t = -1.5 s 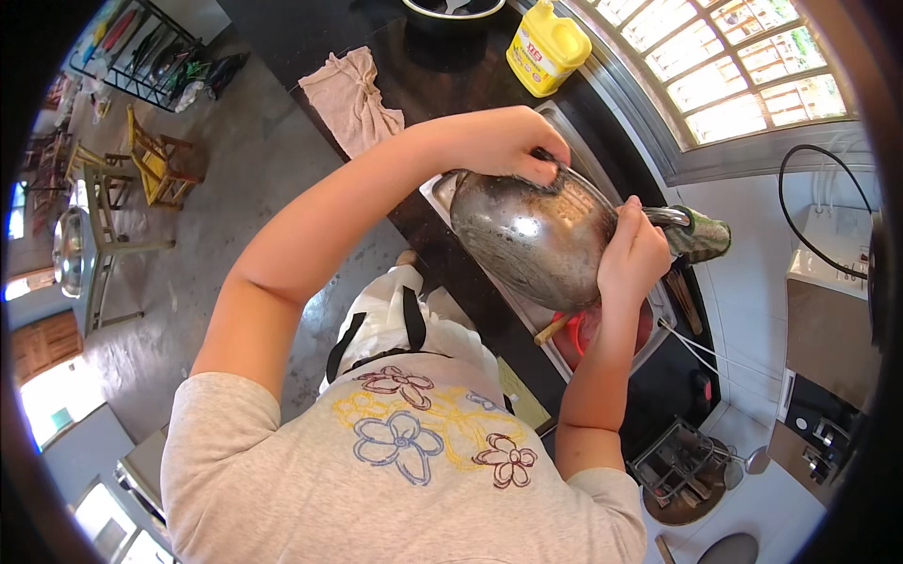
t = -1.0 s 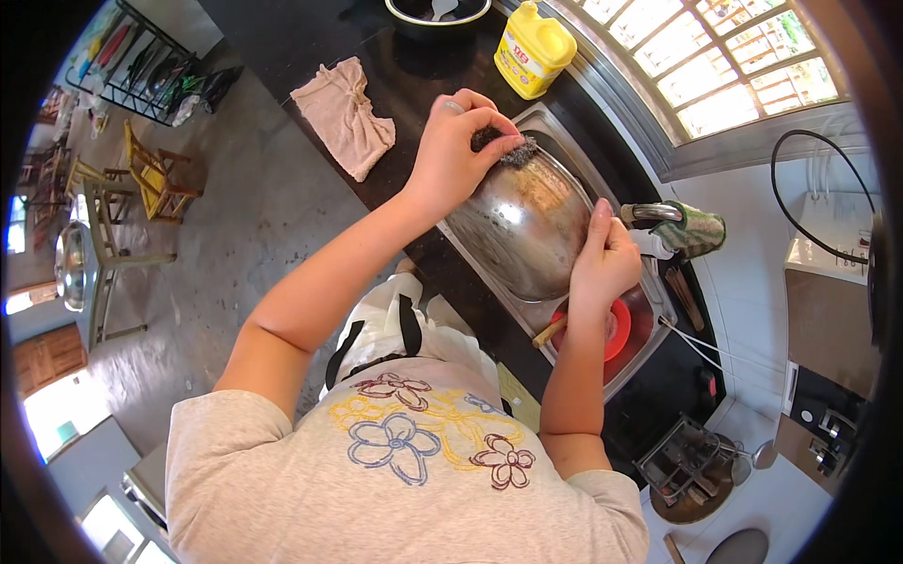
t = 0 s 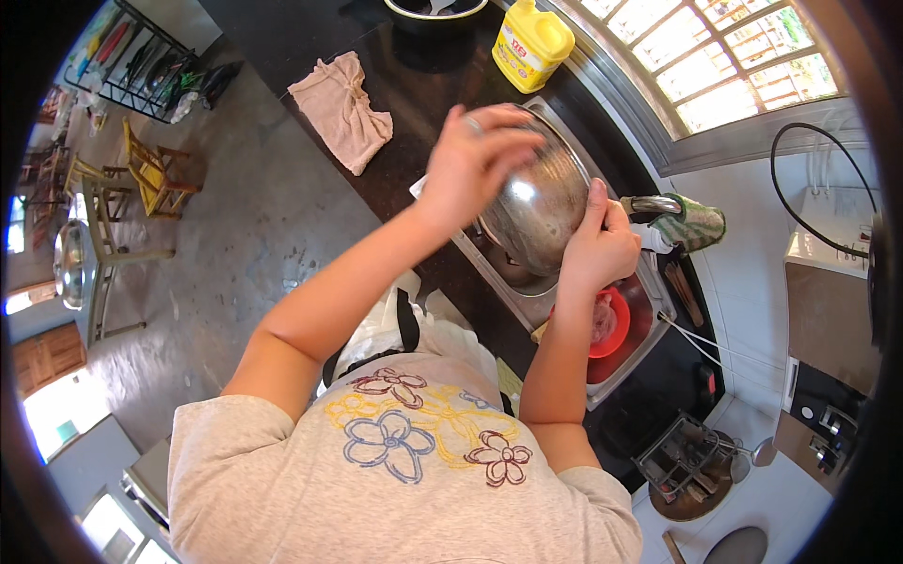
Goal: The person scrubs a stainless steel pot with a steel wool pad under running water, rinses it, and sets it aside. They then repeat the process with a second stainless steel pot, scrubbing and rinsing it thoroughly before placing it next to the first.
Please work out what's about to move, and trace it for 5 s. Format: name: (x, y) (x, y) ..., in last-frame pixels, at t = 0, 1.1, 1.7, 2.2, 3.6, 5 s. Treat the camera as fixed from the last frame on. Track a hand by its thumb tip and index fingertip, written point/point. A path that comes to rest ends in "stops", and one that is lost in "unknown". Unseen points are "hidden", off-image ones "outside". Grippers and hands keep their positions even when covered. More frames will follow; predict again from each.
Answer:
stainless steel pot with black handles: (533, 195) (539, 184) (535, 186) (525, 208) (520, 221) (545, 160)
steel wool pad: (522, 144) (542, 158) (543, 175) (494, 132) (483, 144) (540, 132)
left hand: (521, 160)/(533, 142) (541, 175)/(559, 165) (533, 190)/(548, 178) (508, 147)/(526, 134) (496, 153)/(506, 148) (544, 142)/(530, 79)
right hand: (594, 180)/(592, 209) (599, 179)/(600, 208) (599, 194)/(593, 217) (619, 192)/(617, 218) (640, 214)/(606, 242) (591, 198)/(562, 201)

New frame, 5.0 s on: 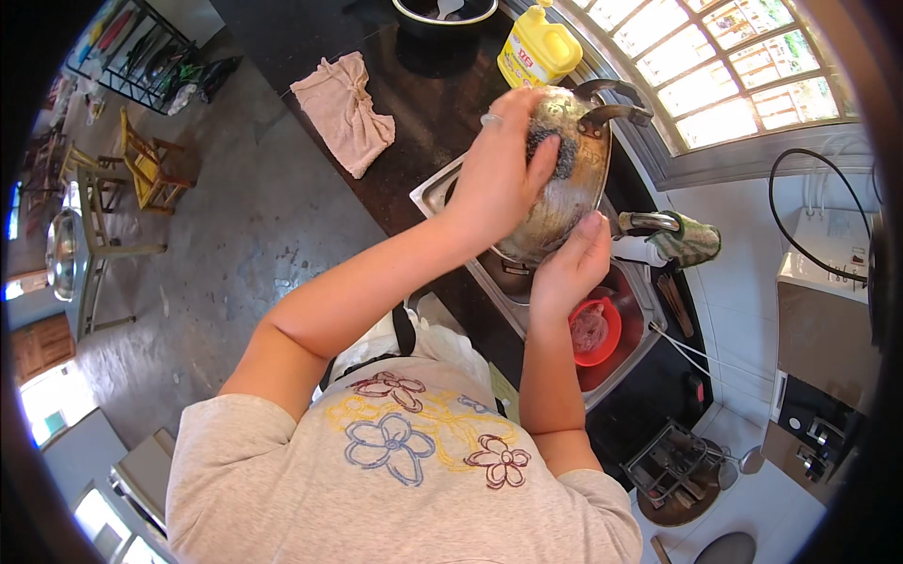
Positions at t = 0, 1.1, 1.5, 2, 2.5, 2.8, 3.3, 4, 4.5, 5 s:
stainless steel pot with black handles: (553, 176) (523, 178) (540, 156) (603, 131) (564, 174) (530, 167) (498, 181) (491, 155) (500, 167) (503, 157)
steel wool pad: (550, 149) (507, 110) (558, 199) (578, 142) (550, 198) (555, 177) (485, 159) (496, 162) (556, 110) (475, 155)
left hand: (553, 159)/(543, 97) (517, 101)/(521, 81) (548, 209)/(582, 163) (567, 142)/(580, 81) (549, 192)/(570, 151) (548, 158)/(588, 128) (499, 140)/(493, 149) (465, 147)/(481, 153) (469, 147)/(466, 169) (455, 140)/(464, 157)
right hand: (596, 216)/(567, 217) (601, 191)/(573, 182) (609, 164)/(574, 153) (595, 183)/(590, 161) (595, 195)/(579, 186) (574, 166)/(564, 174) (540, 154)/(557, 138) (500, 174)/(504, 157) (551, 102)/(555, 101) (472, 148)/(478, 140)

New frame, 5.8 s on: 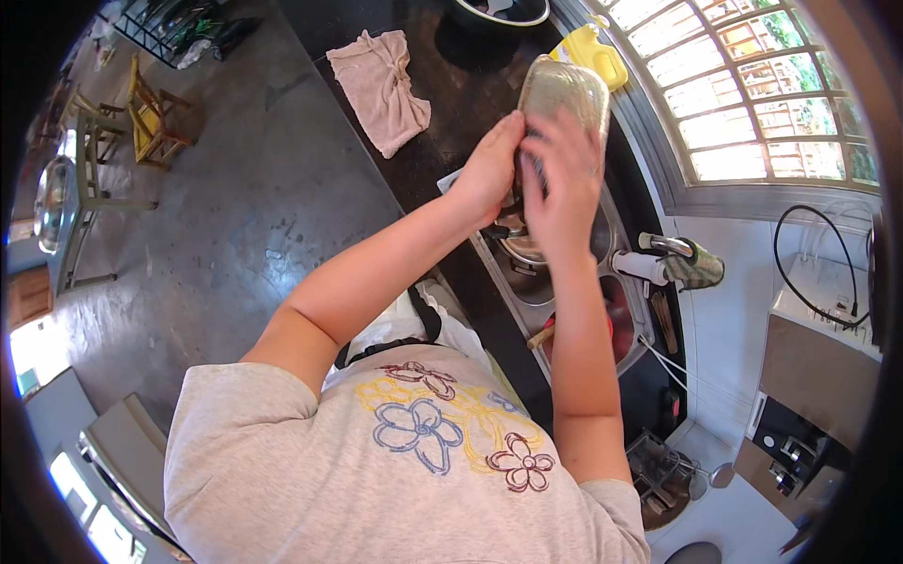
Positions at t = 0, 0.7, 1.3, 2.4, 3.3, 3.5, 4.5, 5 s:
stainless steel pot with black handles: (559, 138) (522, 145) (526, 141) (552, 129) (555, 193) (551, 196) (537, 208) (544, 210)
steel wool pad: (536, 166) (562, 148) (520, 160) (666, 168) (617, 172) (625, 175) (580, 187) (575, 180)
left hand: (512, 112)/(541, 115) (464, 105)/(495, 115) (453, 110)/(486, 103) (468, 131)/(493, 137) (561, 151)/(541, 161) (555, 150)/(535, 166) (559, 228)/(558, 189) (567, 226)/(563, 184)
right hand: (530, 154)/(530, 148) (555, 149)/(565, 139) (515, 185)/(521, 174) (651, 148)/(656, 149) (619, 175)/(635, 169) (617, 180)/(632, 178) (573, 195)/(577, 182) (579, 197)/(580, 188)

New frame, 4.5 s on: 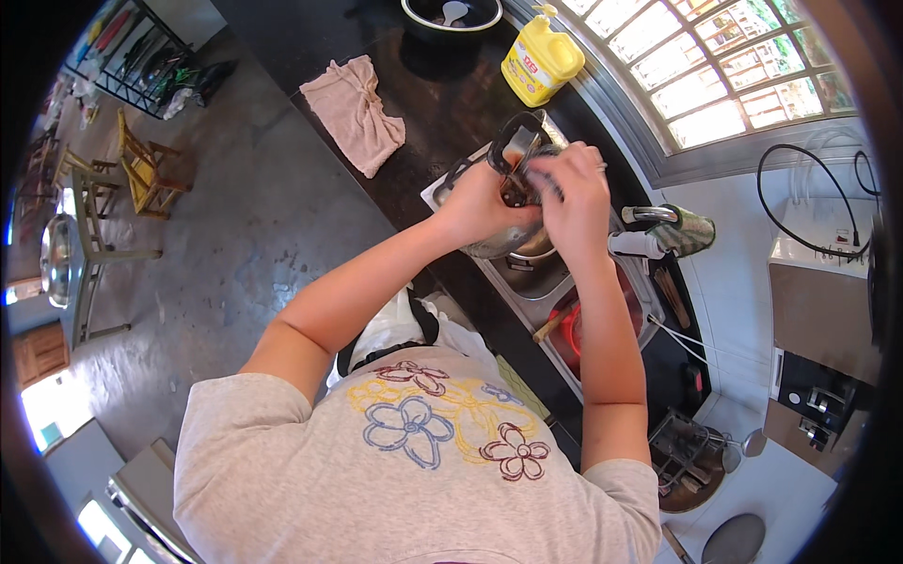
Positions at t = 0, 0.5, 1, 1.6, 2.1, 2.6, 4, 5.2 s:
stainless steel pot with black handles: (511, 197) (518, 198) (526, 194) (524, 206) (516, 150) (511, 144) (552, 152) (523, 221)
steel wool pad: (546, 169) (540, 163) (562, 189) (585, 178) (508, 201) (569, 163) (582, 162) (519, 146)
left hand: (536, 213)/(528, 176) (543, 210)/(533, 170) (550, 217)/(545, 164) (544, 188)/(536, 171) (476, 106)/(503, 134) (451, 103)/(481, 107) (576, 183)/(578, 144) (509, 153)/(515, 142)
right hand: (541, 178)/(541, 165) (548, 179)/(546, 170) (566, 193)/(570, 181) (570, 173)/(579, 167) (500, 180)/(507, 174) (564, 156)/(567, 151) (548, 162)/(606, 141) (589, 236)/(575, 228)

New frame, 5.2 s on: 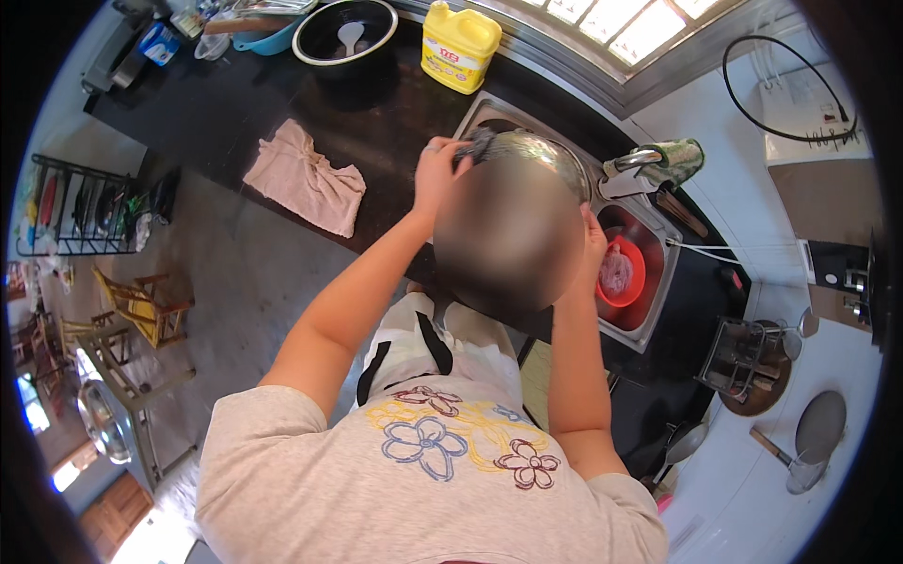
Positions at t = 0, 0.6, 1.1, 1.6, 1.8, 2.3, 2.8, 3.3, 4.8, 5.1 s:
stainless steel pot with black handles: (511, 219) (547, 243) (553, 244) (549, 197) (551, 200) (535, 177) (540, 196) (529, 215) (533, 208) (546, 212)
steel wool pad: (474, 147) (492, 193) (487, 220) (498, 222) (509, 227) (495, 208) (482, 206) (464, 219) hidden hidden
faucet lever: hidden (646, 200) (646, 200) (633, 199) (631, 196) (627, 196) (627, 200) hidden hidden hidden
left hand: (469, 158)/(469, 145) (491, 196)/(488, 190) (498, 190)/(506, 201) (510, 168)/(519, 177) (524, 173)/(532, 183) (514, 154)/(520, 166) (506, 158)/(513, 170) (480, 179)/(489, 190) (557, 194)/(566, 184) (559, 177)/(560, 168)
right hand: (580, 206)/(563, 202) (608, 259)/(595, 251) (605, 216)/(589, 217) (643, 200)/(625, 201) (636, 195)/(628, 199) (630, 199)/(624, 200) (633, 200)/(626, 203) (588, 206)/(568, 210) (573, 207)/(558, 217) (579, 208)/(566, 222)

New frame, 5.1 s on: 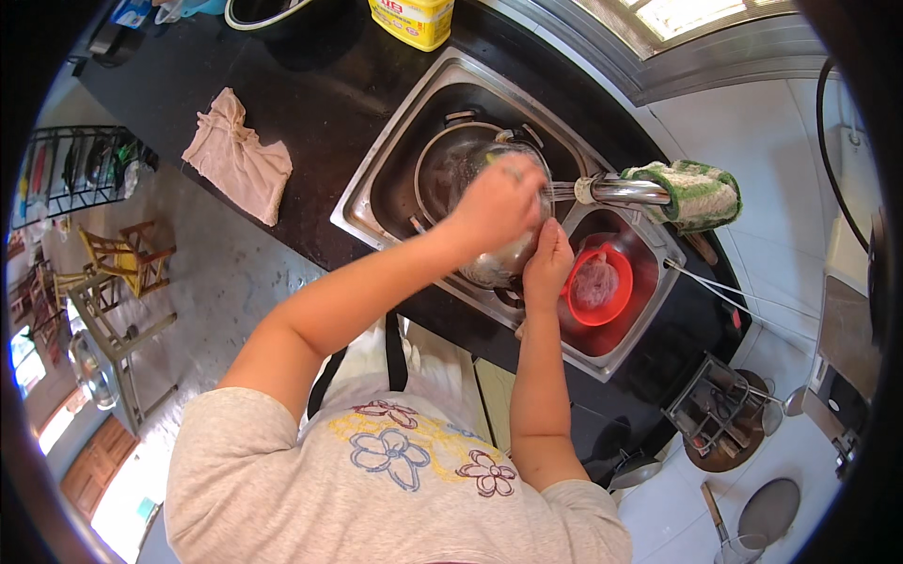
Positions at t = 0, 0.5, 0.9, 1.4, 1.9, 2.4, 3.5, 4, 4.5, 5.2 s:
stainless steel pot with black handles: (504, 219) (511, 200) (503, 199) (505, 199) (481, 198) (500, 200) (499, 196) (501, 181) (507, 205) (491, 190)
steel wool pad: hidden hidden hidden hidden (510, 207) hidden (452, 172) (483, 168) (493, 165) (419, 196)
left hand: (524, 178)/(528, 166) (538, 200)/(543, 177) (563, 196)/(558, 175) (543, 207)/(548, 181) (507, 207)/(518, 182) (507, 176)/(506, 148) (485, 180)/(472, 155) (498, 180)/(497, 152) (504, 162)/(506, 144) (412, 175)/(429, 173)
right hand: (548, 221)/(530, 234) (554, 212)/(532, 212) (562, 211)/(546, 203) (552, 208)/(534, 202) (553, 195)/(534, 192) (566, 193)/(555, 193) (568, 189)/(552, 190) (545, 179)/(532, 178) (571, 197)/(556, 198) (553, 222)/(536, 217)

